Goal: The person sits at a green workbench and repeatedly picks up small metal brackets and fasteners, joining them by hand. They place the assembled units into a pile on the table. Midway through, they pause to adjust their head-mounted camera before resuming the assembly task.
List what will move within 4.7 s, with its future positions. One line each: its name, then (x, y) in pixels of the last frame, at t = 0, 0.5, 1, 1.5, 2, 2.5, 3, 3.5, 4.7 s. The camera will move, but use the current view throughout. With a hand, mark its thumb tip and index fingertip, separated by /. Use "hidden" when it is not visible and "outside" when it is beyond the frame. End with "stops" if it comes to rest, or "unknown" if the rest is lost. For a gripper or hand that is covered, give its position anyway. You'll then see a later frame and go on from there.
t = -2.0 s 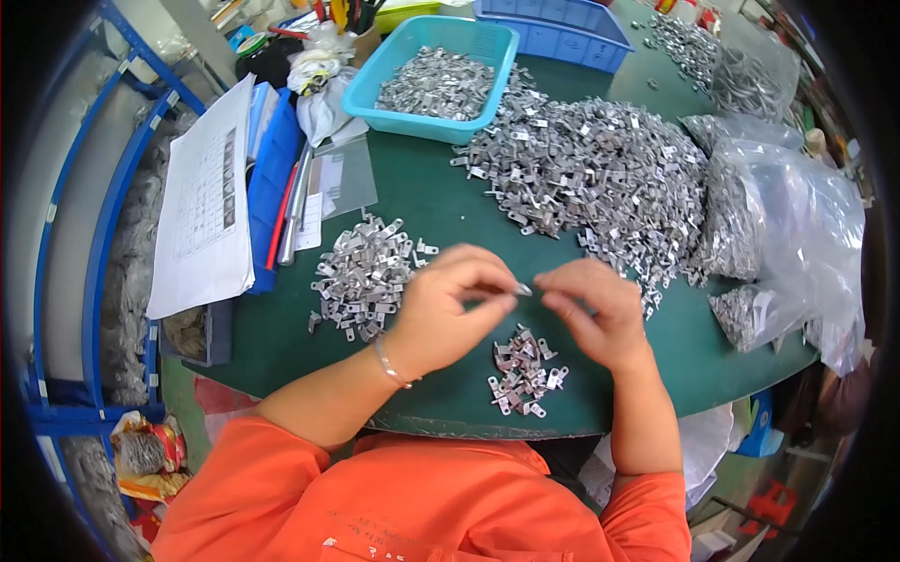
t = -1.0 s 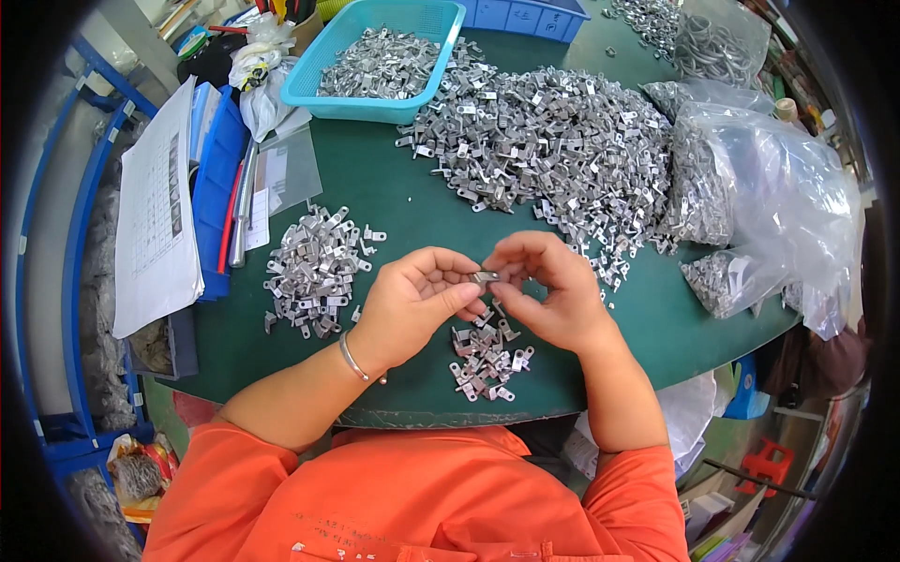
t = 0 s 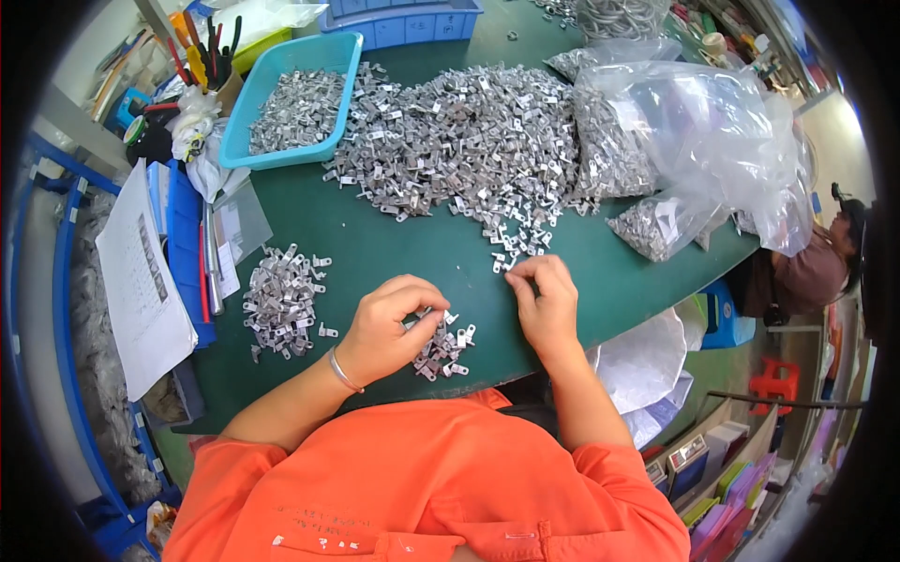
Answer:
small metal bracket: (508, 271) (493, 305) (474, 315) hidden hidden hidden hidden hidden hidden
small metal bracket: hidden hidden hidden hidden hidden hidden (500, 262) (480, 273) (478, 304)
left hand: (437, 315)/(442, 308) (453, 311)/(457, 286) (466, 327)/(463, 312) (420, 334)/(429, 333) (452, 314)/(454, 286) (446, 308)/(453, 304) (430, 326)/(442, 327) (446, 302)/(450, 274) (456, 321)/(460, 298)
right hand: (515, 276)/(519, 269) (493, 312)/(495, 299) (487, 316)/(481, 300) (473, 328)/(475, 322) (481, 295)/(467, 296) (475, 302)/(460, 307) (506, 267)/(513, 264) (491, 284)/(497, 275) (493, 302)/(486, 294)

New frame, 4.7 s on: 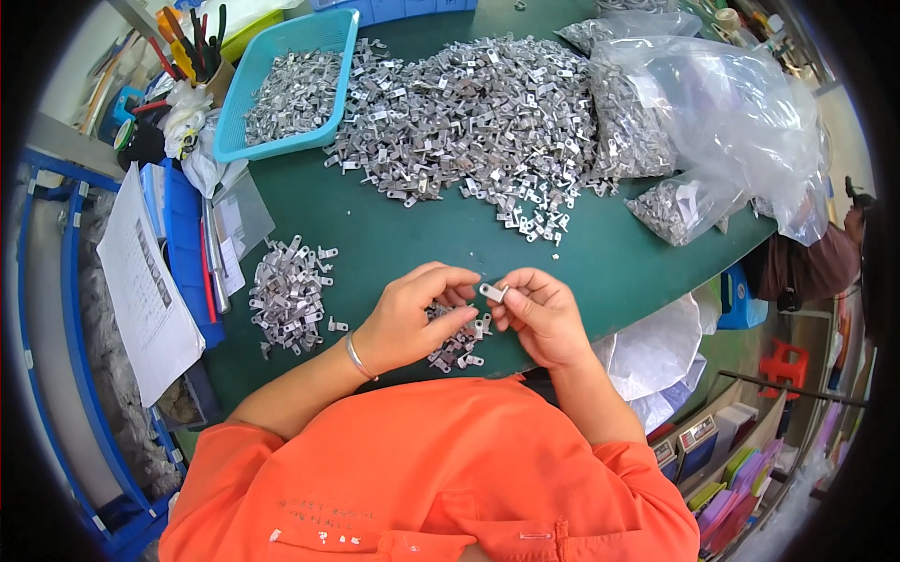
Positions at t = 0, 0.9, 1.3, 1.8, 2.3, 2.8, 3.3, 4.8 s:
small metal bracket: hidden (507, 222) (498, 243) (479, 298) hidden hidden hidden hidden
small metal bracket: hidden hidden hidden (501, 236) (501, 252) (468, 300) hidden hidden
left hand: (470, 311)/(473, 288) (276, 278)/(279, 272) (381, 260)/(388, 251) (467, 295)/(468, 287) (447, 302)/(449, 295) (458, 298)/(457, 291) (447, 320)/(451, 310) (330, 263)/(323, 257)
right hand: (509, 291)/(501, 282) (512, 227)/(517, 218) (521, 237)/(513, 234) (492, 296)/(490, 294) (514, 250)/(501, 253) (489, 287)/(488, 277) (499, 243)/(505, 217) (478, 208)/(476, 193)

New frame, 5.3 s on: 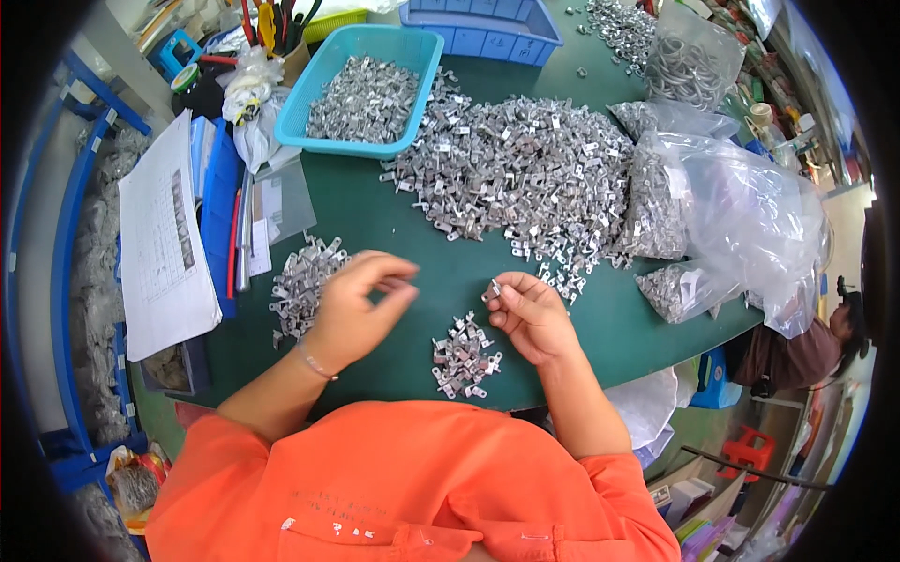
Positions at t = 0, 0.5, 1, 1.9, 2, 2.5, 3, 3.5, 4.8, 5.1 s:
small metal bracket: (492, 289) (484, 340) hidden hidden hidden hidden hidden hidden hidden hidden
small metal bracket: hidden hidden (522, 257) (421, 291) (404, 278) hidden hidden hidden hidden hidden
small metal bracket: hidden hidden hidden (546, 288) (546, 288) (533, 297) (479, 329) hidden hidden hidden
small metal bracket: hidden hidden hidden hidden hidden hidden hidden (531, 310) (502, 324) (504, 332)
left hand: (409, 291)/(409, 271) (474, 332)/(476, 325) (339, 265)/(340, 261) (421, 308)/(422, 299) (397, 289)/(398, 281) (339, 263)/(340, 258) (467, 332)/(474, 326) (487, 334)/(493, 308) (489, 323)/(499, 319) (490, 331)/(497, 322)
right hand: (505, 287)/(497, 279) (495, 336)/(494, 336) (530, 261)/(532, 255) (523, 304)/(521, 296) (538, 294)/(535, 284) (551, 290)/(536, 287) (537, 288)/(539, 284) (538, 301)/(537, 295) (516, 334)/(516, 317) (510, 338)/(517, 320)

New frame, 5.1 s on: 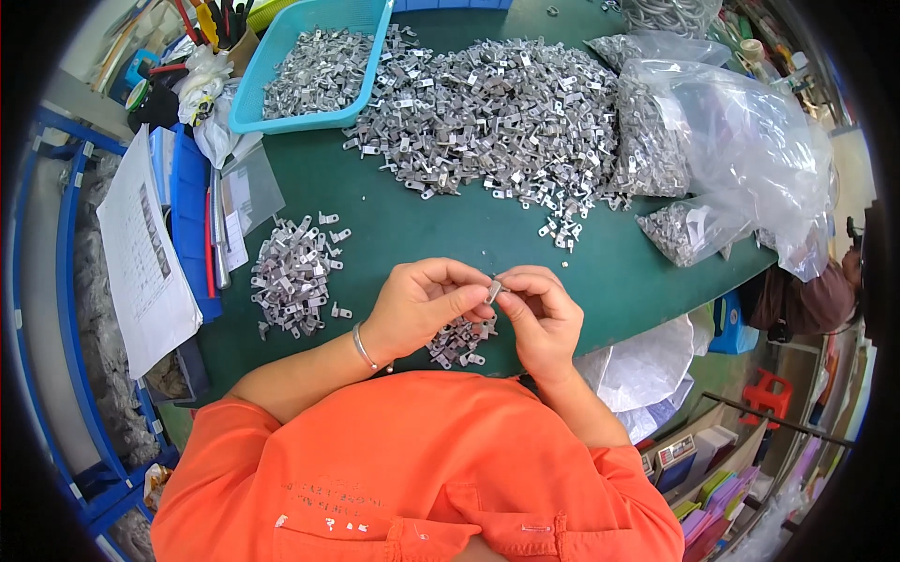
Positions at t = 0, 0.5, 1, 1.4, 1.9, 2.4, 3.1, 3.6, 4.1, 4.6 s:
small metal bracket: (494, 292) (460, 230) hidden hidden hidden hidden hidden hidden hidden hidden
small metal bracket: hidden hidden (528, 241) (501, 280) hidden hidden hidden hidden hidden hidden
small metal bracket: hidden hidden hidden hidden hidden (560, 248) (507, 294) (293, 230) hidden hidden
small metal bracket: hidden hidden hidden hidden hidden hidden hidden hidden (515, 272) (433, 290)
left hand: (478, 293)/(484, 282) (441, 238)/(436, 222) (445, 237)/(442, 207) (487, 287)/(492, 273) (442, 306)/(451, 304) (454, 300)/(460, 292) (493, 311)/(496, 290) (288, 231)/(293, 226) (273, 240)/(275, 233) (416, 277)/(421, 269)
right hand: (501, 298)/(506, 277) (525, 279)/(528, 271) (533, 245)/(537, 235) (512, 284)/(510, 267) (546, 263)/(552, 258) (565, 256)/(572, 242) (507, 301)/(514, 287) (562, 243)/(563, 233) (533, 267)/(521, 252) (512, 281)/(512, 274)

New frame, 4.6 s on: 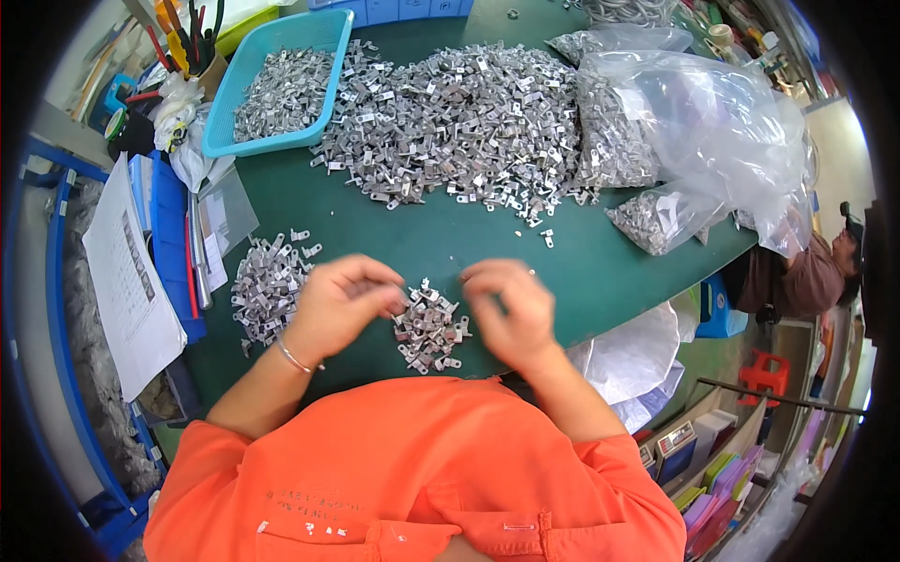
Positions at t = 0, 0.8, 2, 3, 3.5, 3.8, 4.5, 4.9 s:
small metal bracket: hidden hidden hidden (526, 209) (489, 258) (457, 299) hidden hidden
small metal bracket: hidden hidden hidden hidden hidden hidden (484, 265) (445, 294)
left hand: (388, 286)/(393, 278) (328, 239)/(330, 229) (409, 242)/(409, 217) (424, 311)/(430, 308) (448, 290)/(452, 265) (449, 296)/(451, 287) (447, 292)/(451, 267) (441, 302)/(444, 287)
right hand: (483, 284)/(481, 277) (499, 280)/(501, 265) (521, 238)/(524, 225) (527, 219)/(530, 209) (511, 248)/(498, 248) (481, 293)/(475, 287) (492, 273)/(501, 256) (495, 271)/(488, 269)

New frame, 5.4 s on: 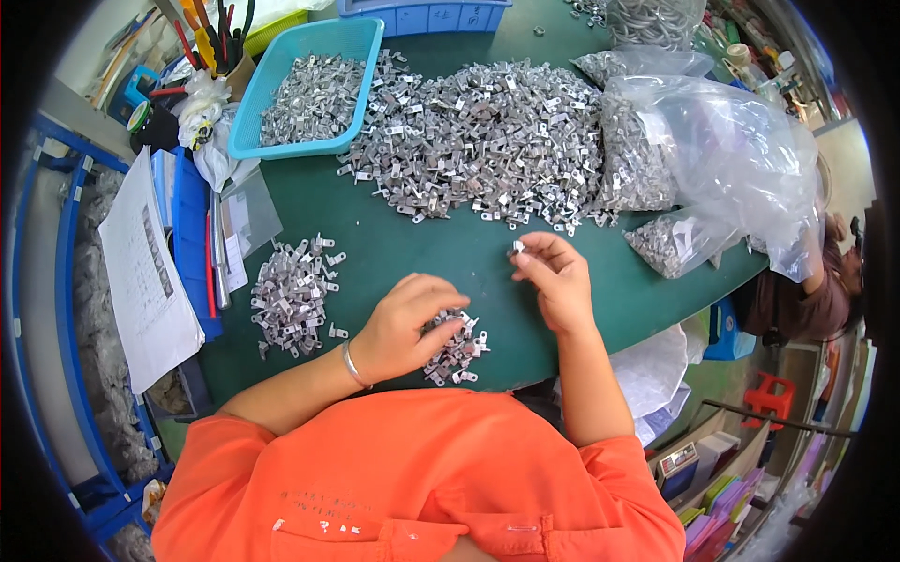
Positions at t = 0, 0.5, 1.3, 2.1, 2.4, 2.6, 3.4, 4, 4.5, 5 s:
small metal bracket: (517, 247) (484, 295) (476, 303) hidden hidden hidden hidden hidden hidden hidden
small metal bracket: hidden hidden hidden (511, 234) (485, 272) (482, 285) (430, 280) (445, 267) hidden hidden
small metal bracket: hidden hidden hidden hidden hidden hidden hidden hidden (485, 265) (468, 297)
left hand: (458, 324)/(464, 303) (471, 308)/(475, 291) (470, 312)/(474, 300) (412, 215)/(415, 194) (469, 267)/(478, 262) (469, 277)/(475, 276) (379, 271)/(378, 259) (423, 270)/(439, 269) (305, 250)/(299, 245) (441, 289)/(449, 284)
right hand: (519, 254)/(520, 241) (505, 298)/(491, 278) (483, 302)/(482, 290) (517, 235)/(521, 233) (496, 267)/(493, 270) (490, 281)/(491, 282) (510, 234)/(510, 222) (519, 220)/(521, 208) (496, 273)/(498, 263) (480, 302)/(487, 298)

